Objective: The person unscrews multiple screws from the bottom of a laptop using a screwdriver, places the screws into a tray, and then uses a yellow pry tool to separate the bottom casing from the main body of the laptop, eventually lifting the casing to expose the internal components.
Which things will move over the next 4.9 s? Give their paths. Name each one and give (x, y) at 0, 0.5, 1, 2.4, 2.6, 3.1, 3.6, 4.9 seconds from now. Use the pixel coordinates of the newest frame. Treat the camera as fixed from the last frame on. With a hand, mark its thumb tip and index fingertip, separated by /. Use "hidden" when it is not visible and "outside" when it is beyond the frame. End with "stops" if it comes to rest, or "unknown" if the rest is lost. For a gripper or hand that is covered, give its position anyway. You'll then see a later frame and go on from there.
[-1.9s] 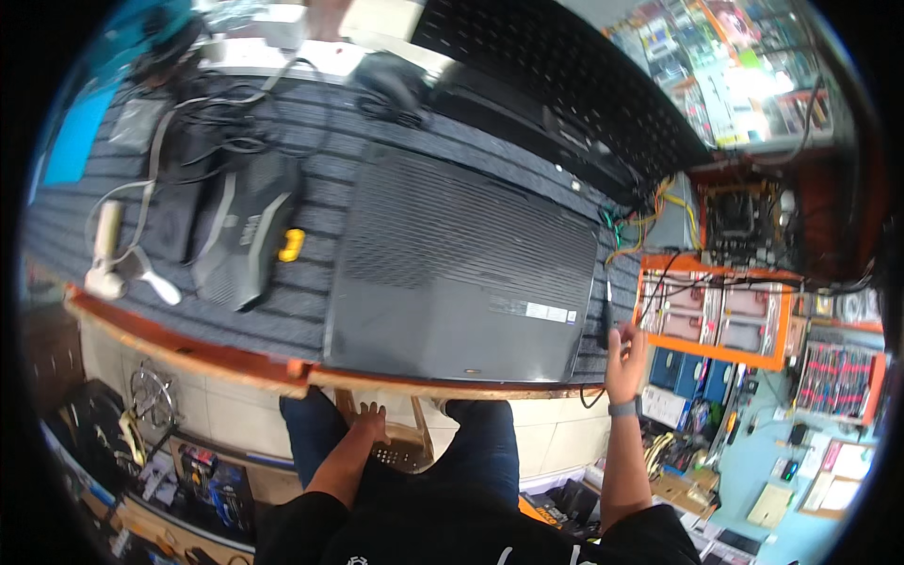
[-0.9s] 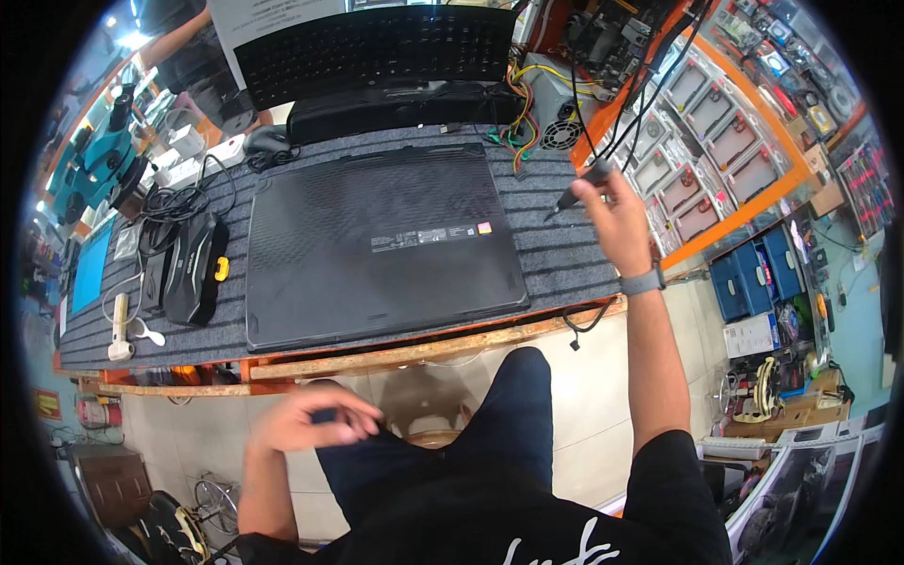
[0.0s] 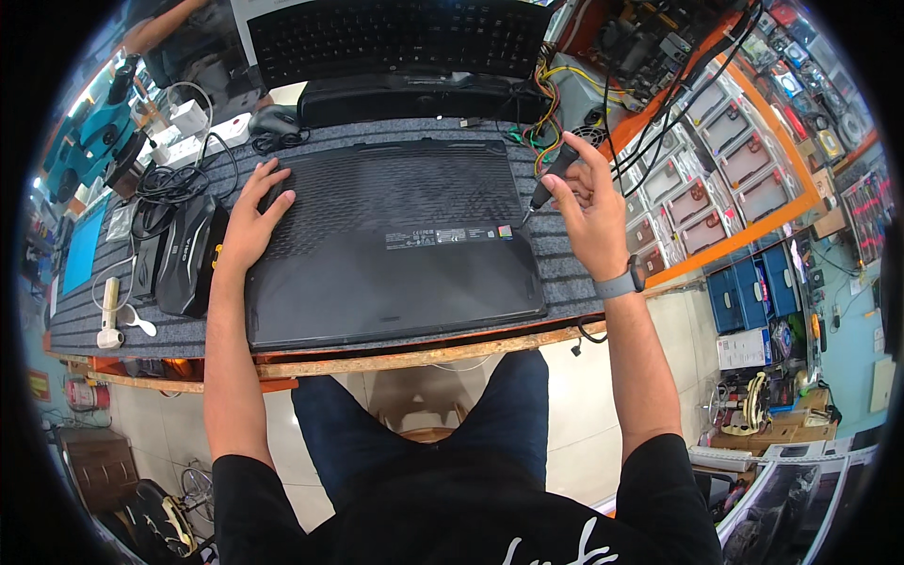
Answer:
black-handled screwdriver: (552, 177) (549, 190) (540, 192) (557, 190) (557, 192) (445, 146) (401, 182) (384, 197)
left hand: (289, 195)/(287, 171) (290, 196)/(288, 170) (293, 198)/(291, 175) (307, 192)/(305, 167) (324, 200)/(327, 179) (375, 229)/(387, 206) (307, 173)/(304, 174) (237, 170)/(239, 166)
right hand: (547, 182)/(567, 137) (544, 168)/(574, 170) (527, 197)/(531, 189) (561, 202)/(555, 179) (558, 198)/(556, 180) (449, 157)/(443, 136) (405, 187)/(399, 171) (391, 185)/(392, 171)

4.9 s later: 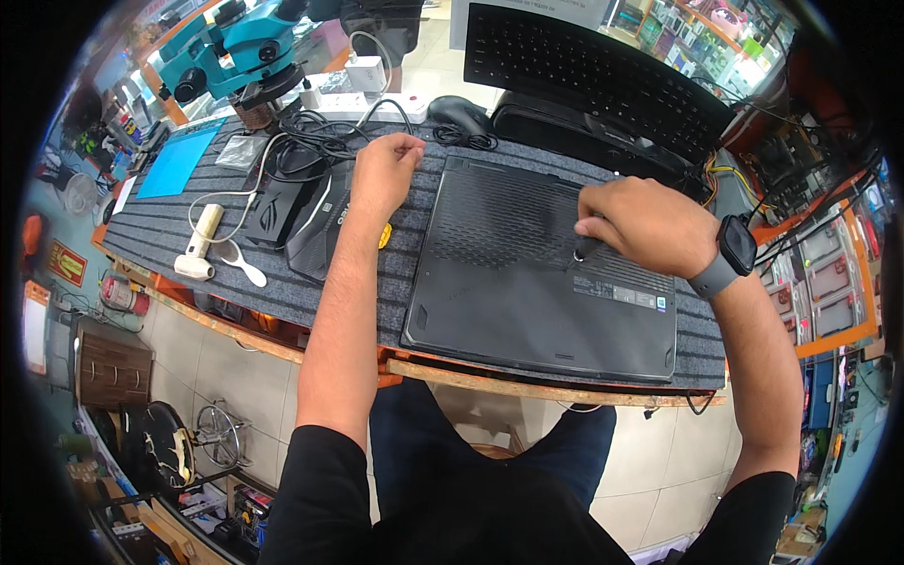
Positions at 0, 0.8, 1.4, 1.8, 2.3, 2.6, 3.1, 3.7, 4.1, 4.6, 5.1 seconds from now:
black-handled screwdriver: (588, 243) (595, 247) (592, 250) (586, 254) (584, 258) (585, 254) (591, 250) (590, 246) (590, 247) (602, 230) (611, 177)
left hand: (414, 150)/(414, 146) (384, 167)/(390, 165) (412, 137)/(408, 132) (409, 139)/(400, 133) (413, 137)/(410, 126) (413, 137)/(404, 127) (392, 107)/(388, 103) (540, 272)/(551, 250) (557, 278)/(560, 260) (561, 273)/(561, 260) (562, 263)/(561, 251)
right hand: (600, 236)/(601, 222) (603, 229)/(616, 230) (600, 239)/(609, 231) (604, 252)/(608, 240) (604, 253)/(603, 241) (595, 245)/(604, 234) (595, 245)/(603, 230) (623, 247)/(609, 230) (611, 243)/(611, 228) (611, 235)/(604, 210) (635, 181)/(632, 151)

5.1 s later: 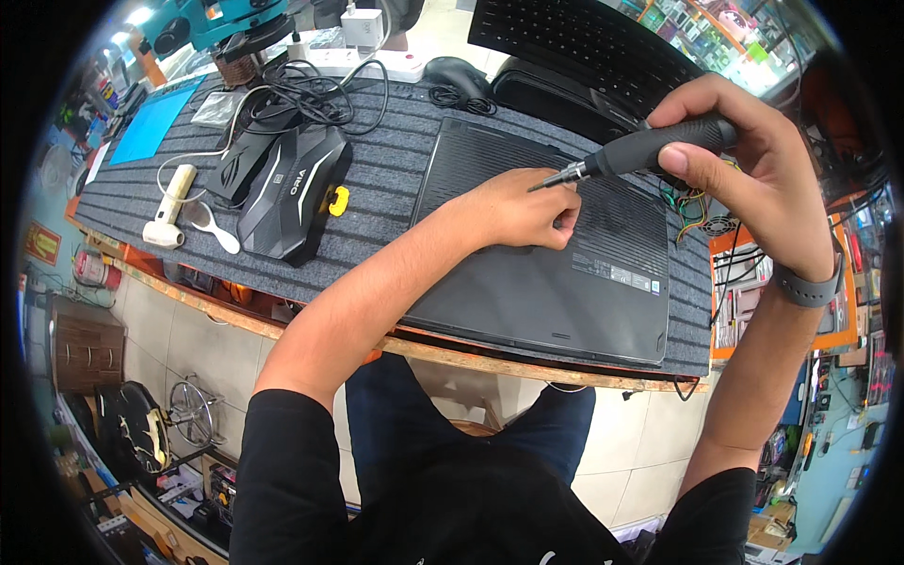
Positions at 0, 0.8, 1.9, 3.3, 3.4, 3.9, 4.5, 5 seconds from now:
black-handled screwdriver: (638, 151) (627, 161) (427, 206) (423, 217) (425, 216) (430, 210) (426, 193) (426, 207)
left hand: (556, 237)/(555, 224) (522, 141)/(520, 133) (397, 105)/(396, 107) (392, 91)/(392, 88) (389, 90)/(388, 88) (389, 150)/(395, 128) (419, 247)/(419, 230) (418, 248)/(411, 234)
right hand: (665, 159)/(662, 128) (649, 156)/(649, 141) (414, 181)/(466, 165) (422, 202)/(437, 192) (425, 212)/(432, 194) (422, 203)/(440, 180) (425, 198)/(427, 173) (437, 198)/(439, 174)

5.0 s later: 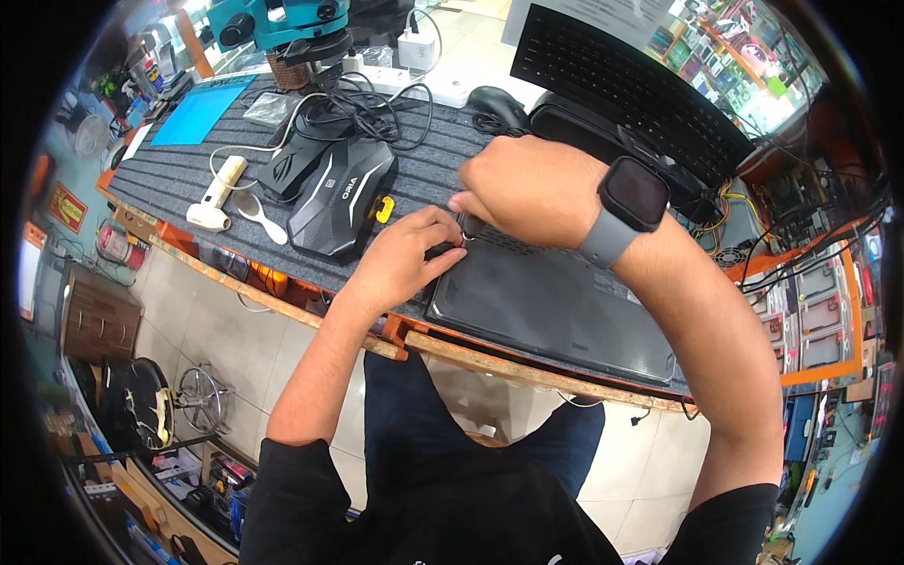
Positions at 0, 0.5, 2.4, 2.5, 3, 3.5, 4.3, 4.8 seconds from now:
black-handled screwdriver: (473, 220) (549, 190) (720, 356) (725, 367) (715, 379) (706, 378) stops
left hand: (460, 257)/(454, 245) (456, 254)/(450, 245) (505, 173)/(508, 147) stops
right hand: (484, 213)/(487, 193) (568, 194)/(562, 174) (718, 358)/(751, 342) (716, 371)/(753, 354) (702, 384)/(745, 366) (709, 380)/(719, 374) (712, 371)/(715, 366) (712, 386)/(718, 369)

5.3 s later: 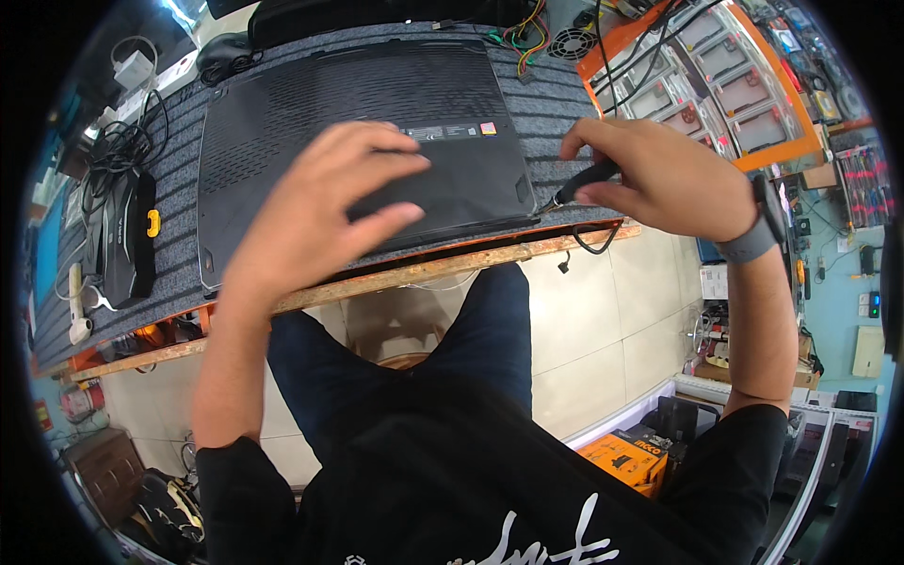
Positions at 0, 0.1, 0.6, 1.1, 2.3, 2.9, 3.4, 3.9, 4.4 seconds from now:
black-handled screwdriver: (583, 181) (572, 186) (576, 182) (586, 160) (411, 228) (426, 216) (428, 207) (418, 206) (437, 207)
left hand: (401, 212)/(416, 160) (445, 231)/(460, 186) (520, 228)/(533, 192) (534, 202)/(526, 190) (170, 157)/(173, 146) (189, 115)/(185, 108) (188, 96)/(184, 96) (194, 95)/(200, 86) (412, 253)/(419, 215)
right hand: (572, 167)/(582, 161) (579, 175)/(581, 161) (582, 184)/(584, 162) (594, 154)/(599, 138) (413, 212)/(421, 193) (451, 202)/(444, 188) (445, 197)/(434, 183) (422, 216)/(424, 185) (454, 199)/(434, 172)

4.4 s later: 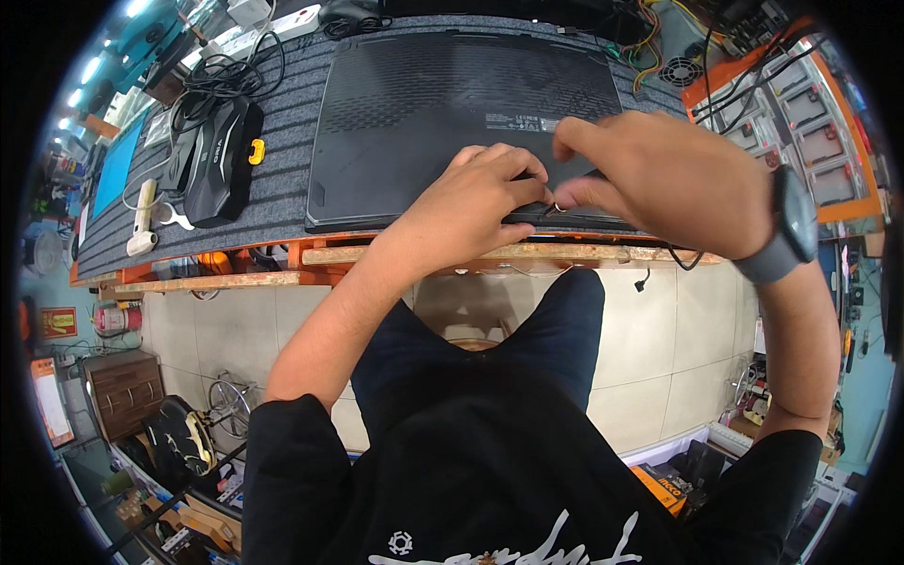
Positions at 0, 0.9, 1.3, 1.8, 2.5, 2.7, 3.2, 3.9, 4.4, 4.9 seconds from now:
black-handled screwdriver: (576, 191) (584, 168) (454, 180) (430, 185) (424, 193) (422, 195) (432, 186) (434, 183) (423, 195) (416, 199)
left hand: (528, 233)/(543, 199) (535, 213)/(530, 197) (316, 83)/(321, 71) (298, 73)/(296, 64) (298, 65)/(297, 62) (298, 49)/(294, 49) (292, 48)/(282, 51) (313, 43)/(313, 41) (424, 240)/(426, 198) (431, 226)/(424, 198)
right hand: (592, 187)/(580, 159) (605, 176)/(594, 148) (456, 177)/(476, 147) (419, 164)/(456, 144) (443, 196)/(433, 187) (439, 182)/(427, 167) (445, 168)/(447, 148) (448, 186)/(456, 161) (431, 184)/(412, 159) (427, 197)/(402, 175)

